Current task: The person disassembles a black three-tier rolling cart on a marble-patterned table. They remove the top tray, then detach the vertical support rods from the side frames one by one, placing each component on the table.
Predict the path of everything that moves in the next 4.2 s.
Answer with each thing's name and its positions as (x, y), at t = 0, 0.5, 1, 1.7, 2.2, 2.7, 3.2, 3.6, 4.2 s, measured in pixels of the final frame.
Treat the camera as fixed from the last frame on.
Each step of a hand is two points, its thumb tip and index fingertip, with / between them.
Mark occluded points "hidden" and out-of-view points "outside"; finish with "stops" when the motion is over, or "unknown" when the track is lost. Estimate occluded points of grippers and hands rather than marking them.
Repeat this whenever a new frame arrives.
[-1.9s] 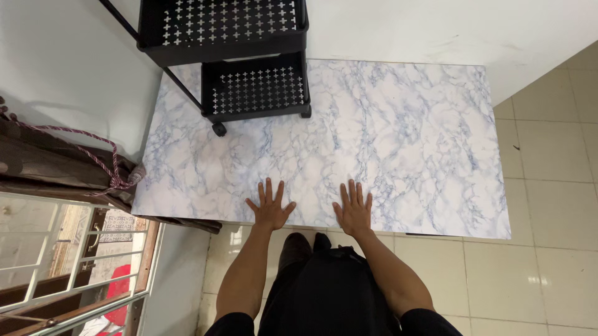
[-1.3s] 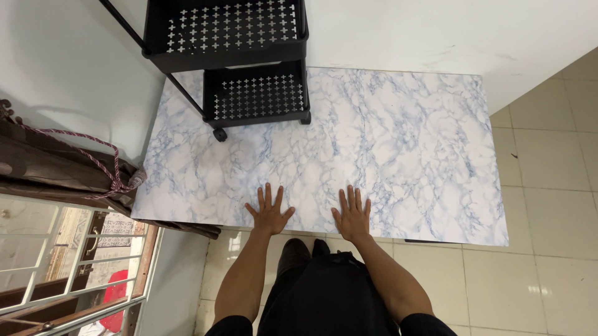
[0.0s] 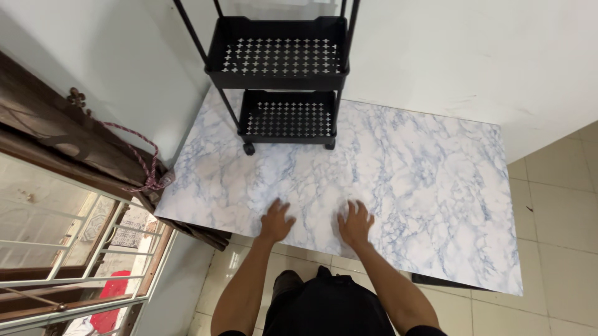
black tiered rolling cart: (282, 63) (282, 63) (278, 59) (311, 31) (309, 16) outside outside outside outside
left hand: (293, 220)/(287, 204) (222, 105)/(199, 90) (227, 87)/(202, 67) (251, 110)/(224, 81) (234, 34)/outside outside outside unknown
right hand: (339, 214)/(350, 201) (336, 90)/(358, 78) (348, 88)/(351, 85) (371, 115)/(374, 113) (392, 42)/(438, 30) outside outside unknown

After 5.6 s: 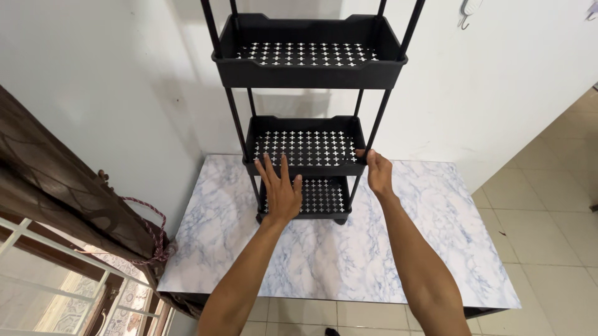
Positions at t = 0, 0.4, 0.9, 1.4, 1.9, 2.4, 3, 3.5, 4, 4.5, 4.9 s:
black tiered rolling cart: (308, 98) (315, 102) (314, 104) (309, 114) (308, 113) (310, 111) (309, 105) (303, 110) (297, 111) (310, 108) (310, 107)
left hand: (300, 176)/(283, 156) (297, 171)/(283, 150) (280, 156)/(265, 142) (267, 153)/(265, 148) (284, 184)/(278, 162) (290, 174)/(271, 154) (285, 168)/(273, 153) (272, 173)/(267, 163) (255, 164)/(250, 155) (255, 152)/(243, 150) (234, 154)/(238, 144)
right hand: (373, 149)/(360, 153) (360, 172)/(355, 177) (327, 183)/(329, 188) (286, 190)/(293, 194) (355, 168)/(355, 160) (350, 169)/(341, 167) (349, 170)/(338, 171) (340, 169)/(333, 164) (320, 193)/(320, 184) (291, 206)/(305, 191) (260, 206)/(279, 190)

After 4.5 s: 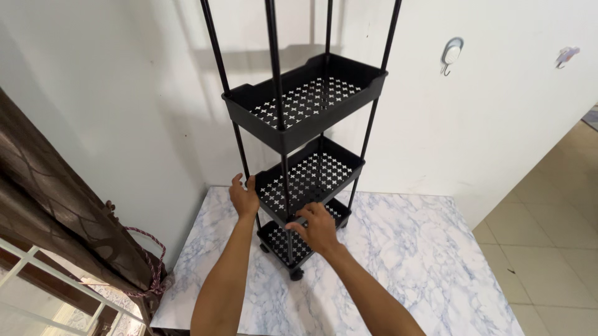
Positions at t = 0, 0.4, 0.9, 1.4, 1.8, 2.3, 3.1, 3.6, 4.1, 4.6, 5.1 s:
black tiered rolling cart: (304, 135) (303, 134) (292, 136) (303, 123) (300, 113) (300, 116) (299, 138) (307, 155) (311, 156) (328, 152) (350, 144)
left hand: (252, 176)/(240, 174) (231, 178)/(235, 168) (229, 137)/(202, 115) (226, 99)/(224, 89) (221, 90)/(227, 90) (227, 96)/(228, 91) (227, 129)/(242, 130) (244, 161)/(254, 163) (255, 168)/(265, 174) (255, 147)/(264, 143) (277, 164)/(286, 168)
right hand: (285, 228)/(299, 214) (254, 227)/(274, 212) (382, 101)/(399, 89) (382, 84)/(383, 83) (371, 85)/(375, 84) (373, 94)/(378, 88) (361, 140)/(354, 138) (369, 150)/(360, 152) (379, 144)/(369, 150) (399, 137)/(389, 150) (423, 119)/(418, 134)

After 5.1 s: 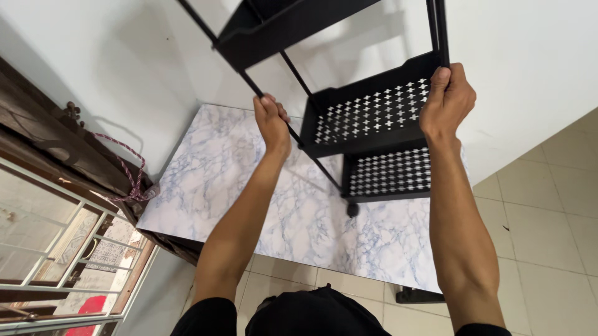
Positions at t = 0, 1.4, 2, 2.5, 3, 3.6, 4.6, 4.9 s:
black tiered rolling cart: (350, 84) (340, 144) (343, 146) (348, 143) (345, 150) (359, 161) (379, 171) (382, 170)
left hand: (264, 96)/(274, 102) (323, 191)/(328, 196) (328, 197)/(334, 202) (314, 197)/(310, 206) (255, 125)/(253, 127) (315, 129)/(310, 117) (331, 143)/(325, 122) (333, 134)/(331, 122)
right hand: (447, 65)/(436, 84) (362, 142)/(373, 145) (355, 153)/(365, 154) (357, 146)/(369, 150) (366, 137)/(375, 146) (410, 150)/(426, 136) (431, 144)/(444, 133) (424, 140)/(444, 132)

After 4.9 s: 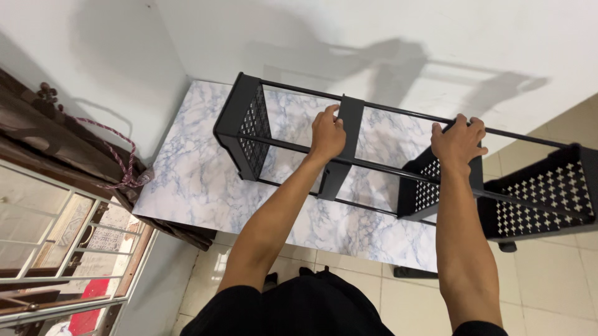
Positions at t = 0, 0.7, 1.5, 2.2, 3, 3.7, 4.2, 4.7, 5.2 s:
black tiered rolling cart: (388, 159) (385, 164) (355, 161) (355, 154) (345, 150) (343, 153) stops
left hand: (339, 120)/(337, 106) (271, 141)/(276, 135) (212, 109)/(216, 112) (215, 105)/(220, 123) (214, 104)/(218, 126) (213, 104)/(218, 122) (214, 103)/(219, 121) (217, 104)/(221, 121) (209, 113)/(216, 130)
right hand: (434, 128)/(456, 120) (344, 110)/(346, 108) (226, 141)/(233, 135) (228, 136)/(241, 134) (228, 134)/(244, 135) (228, 135)/(245, 138) (227, 138)/(244, 140) (227, 140)/(241, 141) (270, 142)/(274, 138)

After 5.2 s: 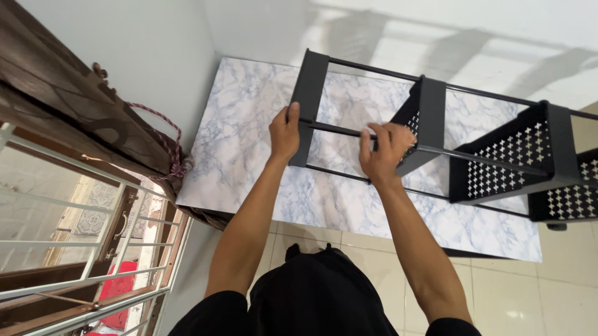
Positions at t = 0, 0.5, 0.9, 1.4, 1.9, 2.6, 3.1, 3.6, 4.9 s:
left hand: (295, 104)/(296, 121) (296, 143)/(294, 144) (296, 155)/(294, 154) (292, 156)/(289, 147) (290, 148)/(288, 147) (301, 139)/(298, 138) (306, 131)/(305, 130) (312, 126)/(310, 126) (305, 132)/(305, 150)
right hand: (364, 133)/(370, 129) (387, 171)/(429, 165) (389, 170)/(418, 165) (391, 154)/(415, 152) (391, 140)/(420, 139) (395, 129)/(420, 129) (400, 124)/(421, 127) (404, 118)/(423, 125) (319, 164)/(327, 161)

